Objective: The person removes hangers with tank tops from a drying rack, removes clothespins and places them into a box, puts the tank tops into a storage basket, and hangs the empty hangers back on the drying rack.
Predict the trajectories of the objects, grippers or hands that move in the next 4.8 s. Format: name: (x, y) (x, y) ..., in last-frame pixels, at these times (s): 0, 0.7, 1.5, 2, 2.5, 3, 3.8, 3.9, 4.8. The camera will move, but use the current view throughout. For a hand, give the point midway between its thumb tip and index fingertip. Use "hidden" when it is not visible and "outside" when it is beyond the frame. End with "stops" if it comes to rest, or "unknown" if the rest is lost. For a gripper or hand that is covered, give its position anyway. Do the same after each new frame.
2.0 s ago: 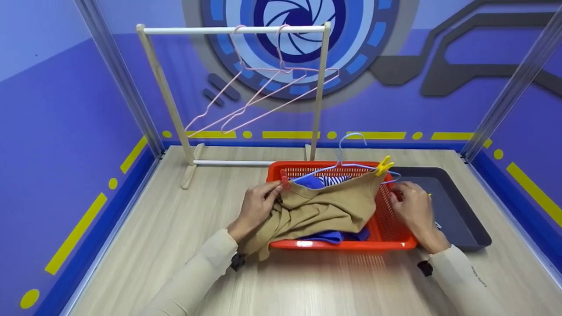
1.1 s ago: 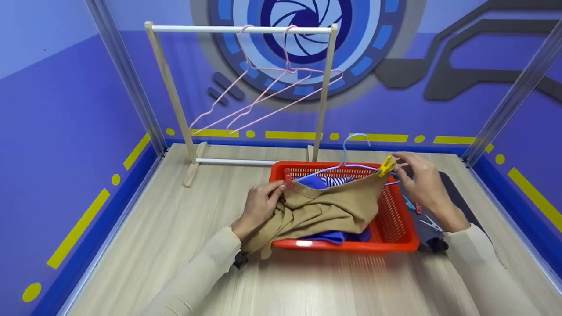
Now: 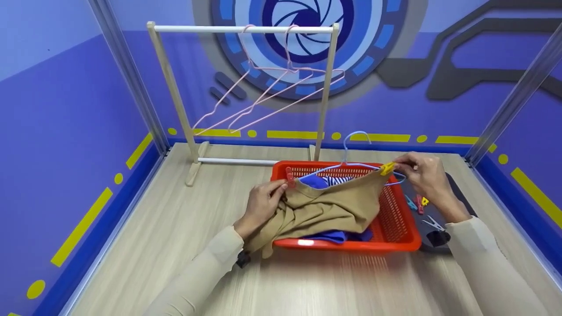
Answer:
light blue wire hanger: (344, 167) (346, 167) (346, 167) (346, 167) (345, 167) (346, 166) (356, 163) (359, 165) (348, 167)
yellow clothespin: (387, 169) (410, 157) (438, 206) (433, 215) stops
right hand: (397, 167) (421, 159) (439, 205) (440, 206) (422, 176) (383, 178) (310, 173) (302, 173) (292, 177)

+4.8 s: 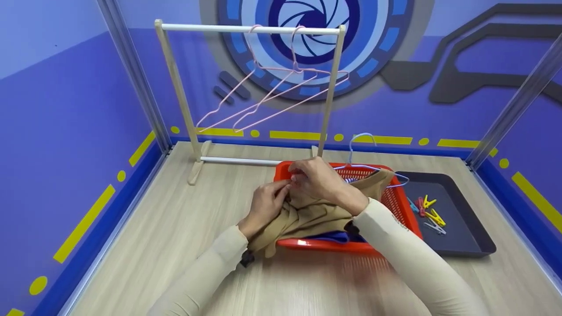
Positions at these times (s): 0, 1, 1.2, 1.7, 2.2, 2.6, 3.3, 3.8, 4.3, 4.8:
light blue wire hanger: (351, 168) (353, 167) (367, 168) (337, 169) (349, 168) stops
pinkish-red clothespin: (293, 176) (296, 170) (303, 159) (342, 152) (400, 150) (432, 159) (439, 190) (443, 203) (450, 201) (450, 201)
right hand: (295, 177) (297, 169) (303, 161) (339, 153) (397, 149) (432, 155) (437, 185) (440, 206) (436, 192) (415, 189)

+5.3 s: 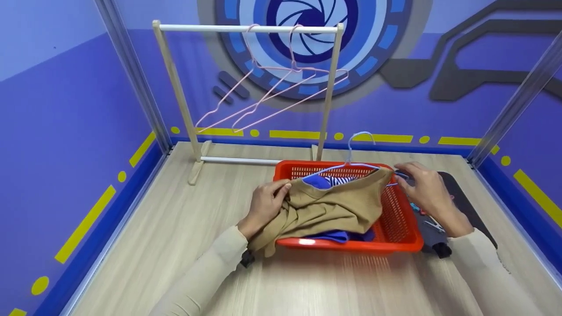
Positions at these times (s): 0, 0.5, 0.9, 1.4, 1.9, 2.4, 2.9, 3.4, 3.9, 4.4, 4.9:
right hand: (397, 175) (389, 175) (395, 176) (393, 182) (395, 182) (400, 183) (409, 185) (411, 185) (405, 188) (405, 174) (404, 181)

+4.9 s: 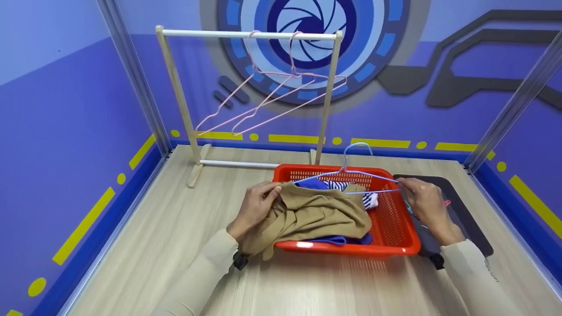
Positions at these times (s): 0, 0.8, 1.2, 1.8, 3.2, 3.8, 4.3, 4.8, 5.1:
light blue wire hanger: (343, 176) (343, 177) (347, 177) (346, 174) (316, 170) (286, 147) (250, 122) (186, 96) (160, 90)
left hand: (286, 190) (282, 186) (268, 185) (262, 191) (256, 179) (224, 167) (184, 154) (134, 147) (119, 149)
right hand: (401, 186) (401, 191) (405, 191) (405, 190) (397, 197) stops

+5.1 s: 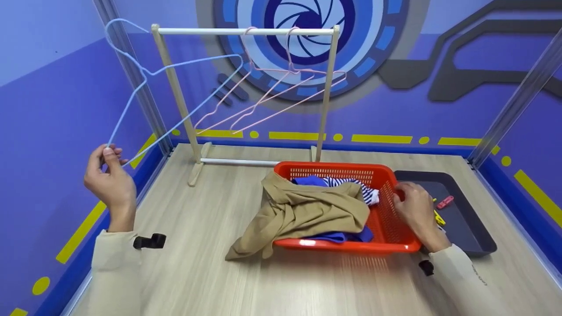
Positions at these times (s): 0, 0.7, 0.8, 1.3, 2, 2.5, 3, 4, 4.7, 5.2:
tan tank top: (306, 211) (306, 211) (306, 211) (306, 211) (306, 211) (306, 211) (306, 211) (310, 209) (313, 202) (324, 209)
light blue wire hanger: (156, 89) (179, 80) (183, 78) (198, 73) (212, 85) (210, 86) (214, 84) stops
left hand: (116, 149) (134, 127) (138, 123) (158, 115) (167, 120) (181, 121) (240, 155) (274, 231) (285, 182) (313, 212)

